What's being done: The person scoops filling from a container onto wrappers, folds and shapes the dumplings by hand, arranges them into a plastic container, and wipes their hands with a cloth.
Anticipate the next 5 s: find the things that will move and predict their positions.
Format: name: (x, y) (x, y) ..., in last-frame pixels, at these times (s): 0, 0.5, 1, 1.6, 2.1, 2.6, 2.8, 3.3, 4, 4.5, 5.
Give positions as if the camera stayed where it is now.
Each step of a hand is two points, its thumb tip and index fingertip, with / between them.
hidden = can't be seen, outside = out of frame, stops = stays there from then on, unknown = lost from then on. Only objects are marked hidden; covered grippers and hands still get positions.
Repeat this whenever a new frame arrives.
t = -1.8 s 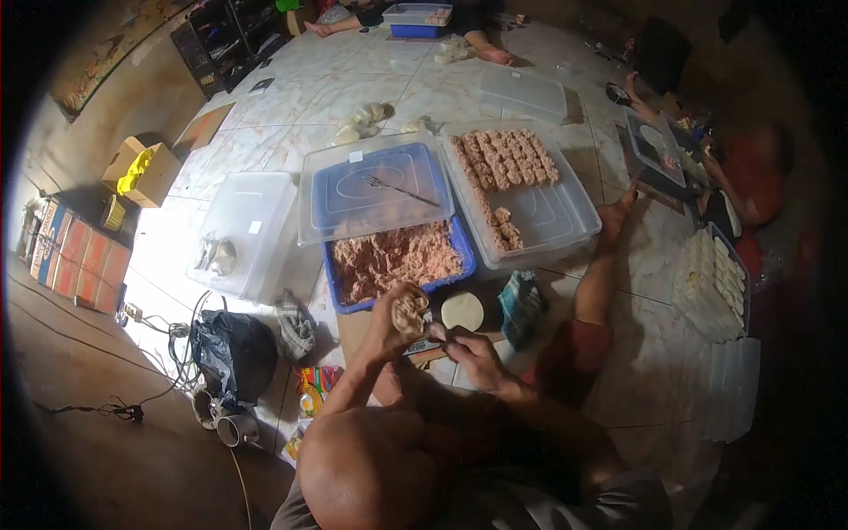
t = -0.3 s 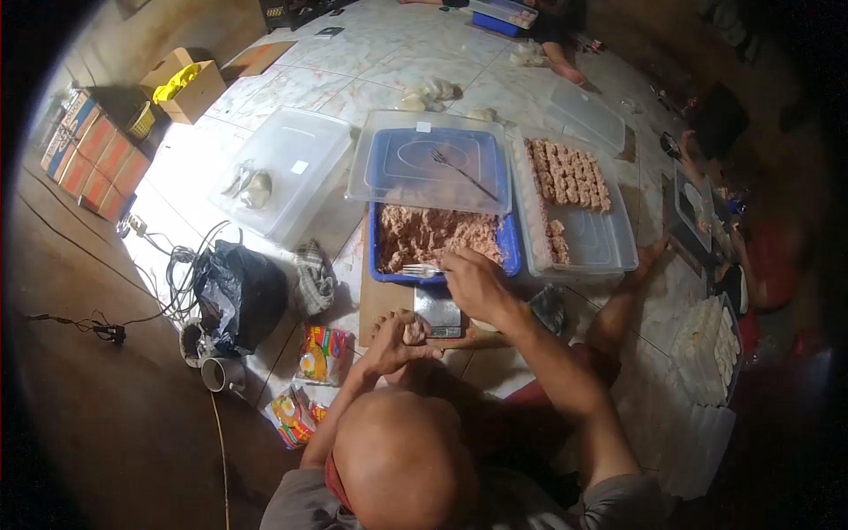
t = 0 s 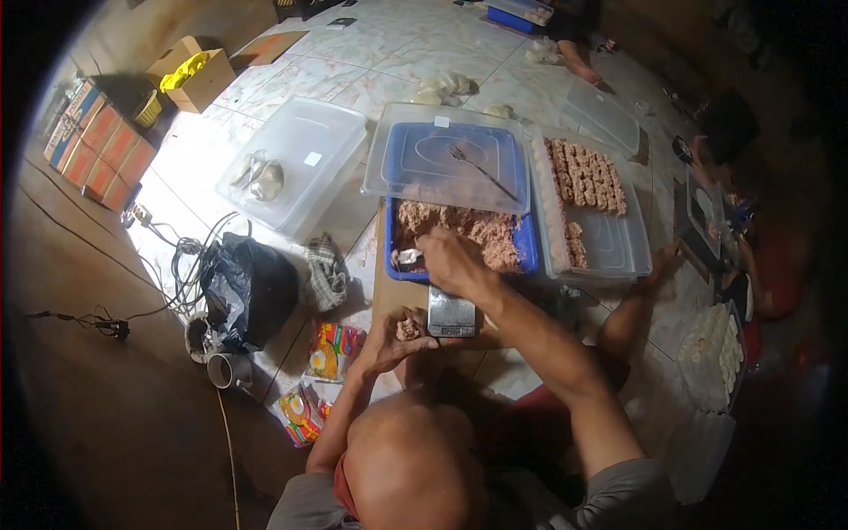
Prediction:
metal fork: (412, 256) (457, 301) (475, 294) (471, 310) (507, 328) (493, 308) (500, 314) (490, 253) (502, 236) stops
dumpling wrapper with meat filling: (408, 327) (420, 293) (444, 296) (456, 298) (432, 310) (474, 305) (467, 309) (497, 284) (575, 211) stops
left hand: (433, 343)/(423, 328) (437, 298)/(426, 293) (461, 304)/(448, 287) (470, 311)/(461, 289) (462, 330)/(452, 310) (486, 315)/(480, 292) (479, 323)/(479, 296) (493, 309)/(489, 284) (506, 346)/(500, 334) stops
right hand: (432, 255)/(429, 254) (483, 301)/(482, 298) (498, 311)/(499, 310) (496, 322)/(498, 322) (515, 340)/(509, 341) (529, 334)/(531, 325) (523, 337)/(524, 329) (496, 286)/(503, 266) (572, 209)/(572, 209) (577, 201)/(578, 212) (574, 204)/(579, 217)

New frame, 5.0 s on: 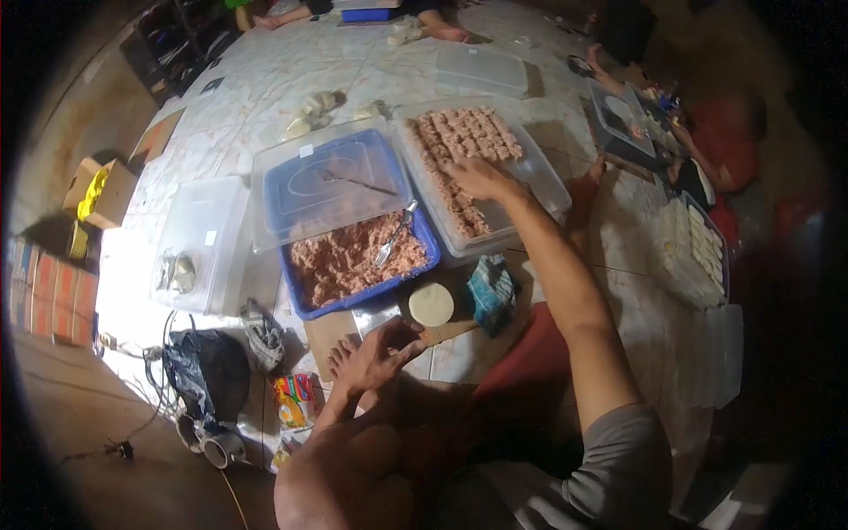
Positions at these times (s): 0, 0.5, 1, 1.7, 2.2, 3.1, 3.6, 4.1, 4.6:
metal fork: (394, 237) (384, 252) (366, 261) (335, 278) (360, 294) (383, 305) (391, 320) (382, 281) (415, 298)
dumpling wrapper with meat filling: hidden (427, 304) (386, 349) (352, 339) (338, 294) (357, 318) (339, 313) (369, 318) (347, 312)
left hand: (421, 343)/(414, 332) (421, 326)/(422, 319) (389, 351)/(368, 334) (324, 327)/(348, 319) (281, 292)/(331, 265) (304, 304)/(357, 294) (303, 307)/(338, 293) (385, 326)/(383, 307) (383, 312)/(366, 299)
right hand: (448, 174)/(463, 184) (395, 228)/(397, 228) (334, 281)/(334, 282) (341, 276)/(342, 273) (391, 307)/(375, 293) (404, 349)/(399, 303) (412, 332)/(414, 324) (391, 292)/(392, 286) (430, 314)/(422, 311)

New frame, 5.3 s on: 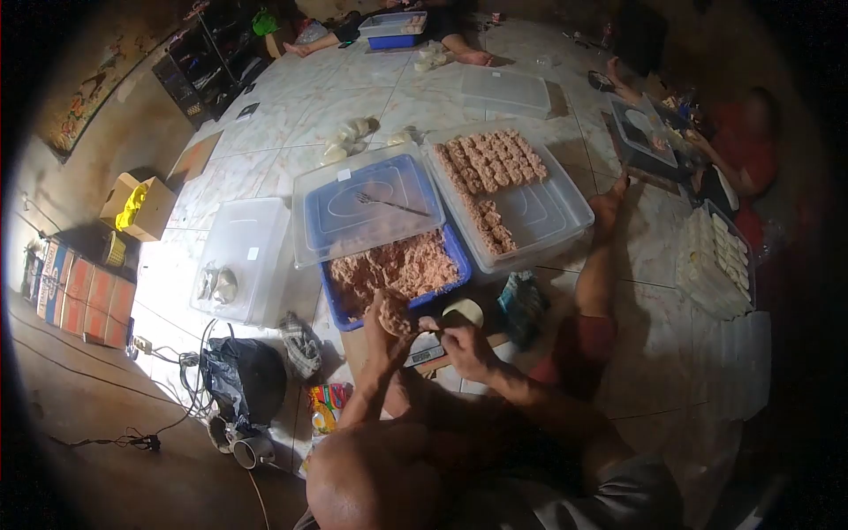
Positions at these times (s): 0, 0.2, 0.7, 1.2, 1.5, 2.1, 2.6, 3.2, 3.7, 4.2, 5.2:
metal fork: (427, 330) (436, 339) (438, 334) (445, 299) (443, 310) (456, 299) (453, 303) (459, 300) (446, 268) stops
dumpling wrapper with meat filling: (394, 318) (370, 325) (398, 314) (386, 325) (406, 312) (392, 320) (399, 313) (395, 317) (394, 314) (522, 220) (491, 200)
left hand: (425, 319)/(405, 304) (412, 336)/(385, 309) (428, 319)/(402, 306) (422, 339)/(407, 318) (426, 317)/(410, 301) (415, 325)/(401, 310) (415, 318)/(404, 310) (420, 326)/(404, 307) (413, 326)/(395, 296) (451, 340)/(449, 320) (459, 358)/(456, 344)
right hand: (444, 333)/(435, 325) (449, 344)/(441, 341) (436, 341)/(432, 337) (458, 317)/(451, 310) (445, 322)/(440, 318) (447, 323)/(444, 319) (449, 325)/(445, 320) (451, 325)/(451, 321) (452, 278)/(448, 269) (518, 224)/(520, 213) (483, 191)/(494, 195)

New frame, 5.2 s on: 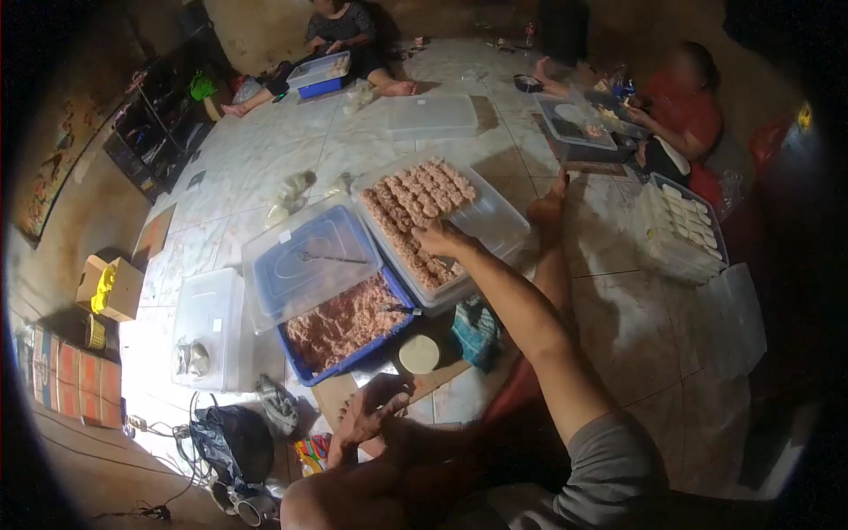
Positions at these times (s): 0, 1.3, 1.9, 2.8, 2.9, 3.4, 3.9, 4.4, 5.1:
metal fork: (400, 310) (400, 310) (400, 310) (325, 343) (316, 347) (327, 343) (355, 344) (374, 335) (339, 349)
dumpling wrapper with meat filling: hidden hidden (415, 355) (398, 398) (394, 390) (394, 389) (312, 350) (306, 348) (328, 364)
left hand: (408, 396)/(407, 383) (404, 396)/(404, 384) (417, 381)/(414, 362) (401, 391)/(398, 382) (401, 389)/(399, 381) (392, 384)/(393, 376) (274, 353)/(306, 330) (275, 350)/(301, 326) (289, 356)/(332, 341)
right hand: (411, 229)/(425, 229) (414, 228)/(429, 234) (366, 288)/(365, 289) (303, 337)/(304, 338) (307, 342)/(310, 346) (322, 341)/(322, 340) (362, 341)/(351, 337) (387, 347)/(375, 341) (360, 344)/(347, 347)

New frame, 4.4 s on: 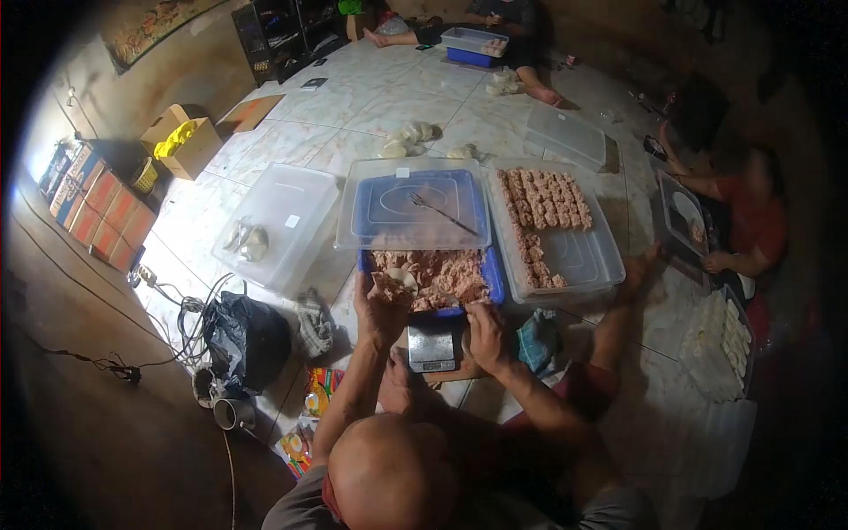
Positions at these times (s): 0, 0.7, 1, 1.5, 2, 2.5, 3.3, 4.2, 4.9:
metal fork: (458, 303) (427, 301) (438, 311) (443, 335) (469, 314) (481, 294) (454, 320) (460, 345) (471, 343)
dumpling wrapper with meat filling: (392, 285) (406, 310) (413, 307) (402, 328) (416, 313) (419, 318) (435, 339) (443, 317) (447, 321)
left hand: (360, 272)/(397, 262) (370, 284)/(421, 290) (370, 287)/(420, 286) (380, 283)/(421, 280) (385, 282)/(431, 279) (378, 285)/(421, 273) (449, 339)/(457, 317) (466, 321)/(452, 303) (483, 344)/(467, 316)
right hand: (472, 320)/(464, 309) (462, 306)/(447, 303) (459, 322)/(454, 319) (443, 367)/(462, 336) (487, 329)/(486, 320) (495, 309)/(497, 307) (454, 333)/(454, 317) (471, 351)/(465, 352) (480, 355)/(478, 351)

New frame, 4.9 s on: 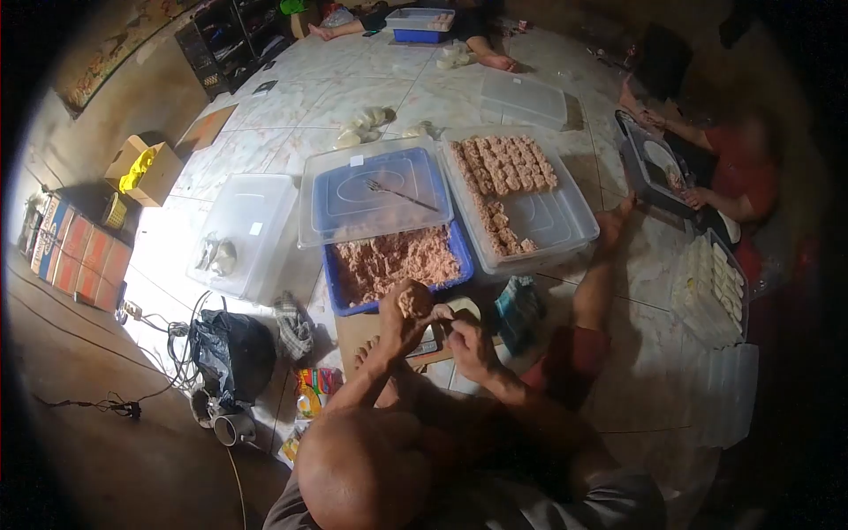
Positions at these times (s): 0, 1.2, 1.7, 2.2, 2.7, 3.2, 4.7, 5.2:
metal fork: (445, 322) (445, 306) (445, 292) (424, 317) (427, 312) (451, 296) (422, 320) (436, 302)
dumpling wrapper with meat filling: (413, 303) (396, 297) (390, 308) (407, 311) (405, 313) (381, 318) (406, 313) (396, 302)
left hand: (453, 322)/(433, 295) (429, 308)/(408, 278) (418, 320)/(399, 307) (424, 327)/(415, 310) (425, 318)/(417, 302) (407, 322)/(393, 314) (427, 314)/(414, 303) (425, 308)/(408, 295)
right hand: (454, 333)/(451, 330) (473, 325)/(467, 312) (451, 302)/(449, 299) (452, 327)/(443, 320) (457, 318)/(455, 312) (472, 308)/(472, 305) (445, 331)/(448, 331) (449, 315)/(452, 313)

